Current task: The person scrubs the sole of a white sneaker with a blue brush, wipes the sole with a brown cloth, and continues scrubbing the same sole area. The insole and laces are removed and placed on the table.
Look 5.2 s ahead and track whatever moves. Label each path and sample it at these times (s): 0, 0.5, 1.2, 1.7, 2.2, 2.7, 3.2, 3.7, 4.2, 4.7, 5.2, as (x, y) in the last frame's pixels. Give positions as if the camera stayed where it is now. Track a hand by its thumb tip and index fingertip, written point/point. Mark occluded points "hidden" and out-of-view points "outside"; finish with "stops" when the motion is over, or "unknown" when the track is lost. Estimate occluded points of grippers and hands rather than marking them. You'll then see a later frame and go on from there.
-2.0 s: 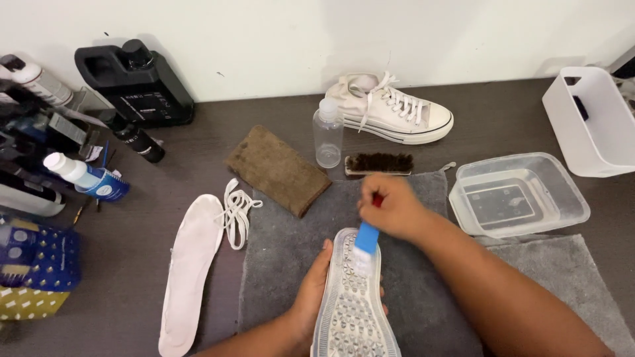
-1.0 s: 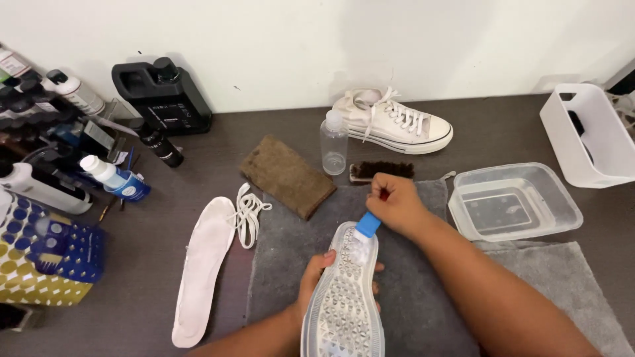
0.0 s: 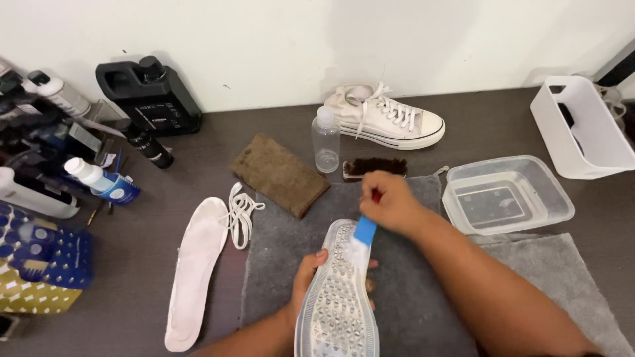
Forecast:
blue scrub brush: (366, 227) (370, 253) (359, 242) (366, 217) (352, 245) (358, 230) (351, 232) (351, 228) (352, 222) (349, 238) (365, 216)
right hand: (364, 202)/(371, 203) (356, 222)/(367, 221) (336, 208)/(364, 212) (362, 191)/(377, 195) (339, 211)/(357, 217) (347, 201)/(363, 207) (345, 199)/(360, 206) (344, 197)/(362, 206) (352, 196)/(363, 201) (340, 206)/(359, 212) (363, 187)/(380, 193)

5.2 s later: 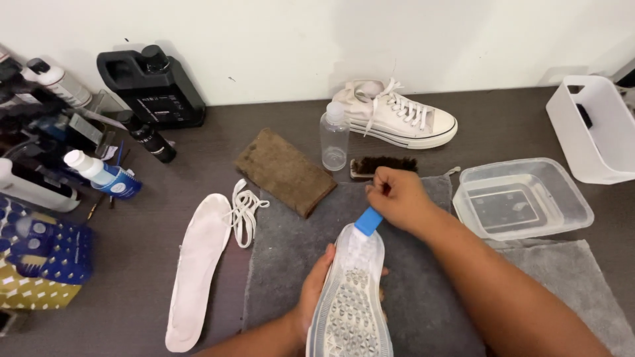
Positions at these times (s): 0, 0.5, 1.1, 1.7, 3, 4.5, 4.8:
blue scrub brush: (370, 219) (365, 247) (378, 233) (378, 223) (363, 225) (366, 224) (370, 221)
right hand: (368, 190)/(386, 196) (352, 209)/(372, 213) (366, 199)/(380, 205) (369, 195)/(386, 199) (356, 194)/(373, 203) (361, 195)/(376, 203) (364, 193)/(383, 199)

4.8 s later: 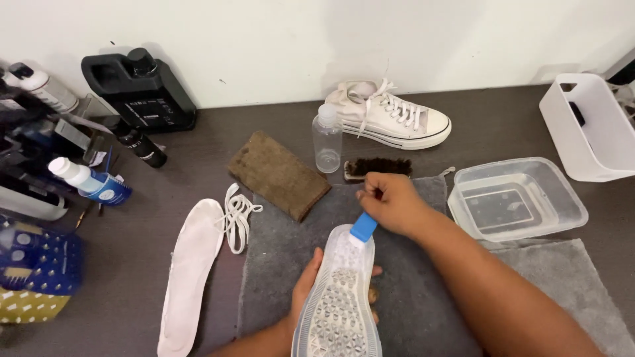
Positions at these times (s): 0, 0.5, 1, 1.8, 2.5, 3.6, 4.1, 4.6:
blue scrub brush: (365, 224) (365, 252) (374, 226) (353, 247) (345, 246) (357, 229) (361, 225) (363, 232)
right hand: (359, 195)/(379, 202) (347, 217)/(368, 220) (365, 197)/(383, 202) (341, 210)/(364, 214) (335, 209)/(358, 216) (345, 200)/(368, 206) (354, 196)/(374, 204) (352, 198)/(374, 207)

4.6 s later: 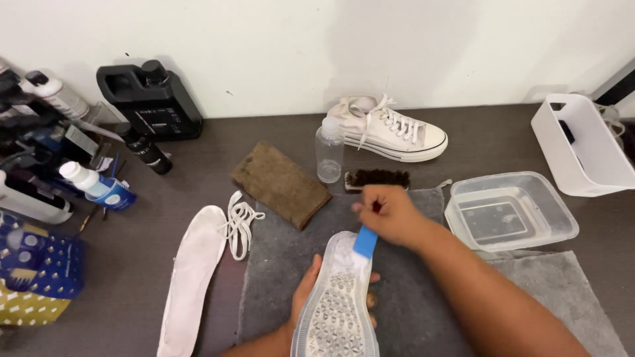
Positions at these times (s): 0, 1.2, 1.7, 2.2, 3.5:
blue scrub brush: (366, 240) (367, 252) (369, 233) (357, 250) (352, 238)

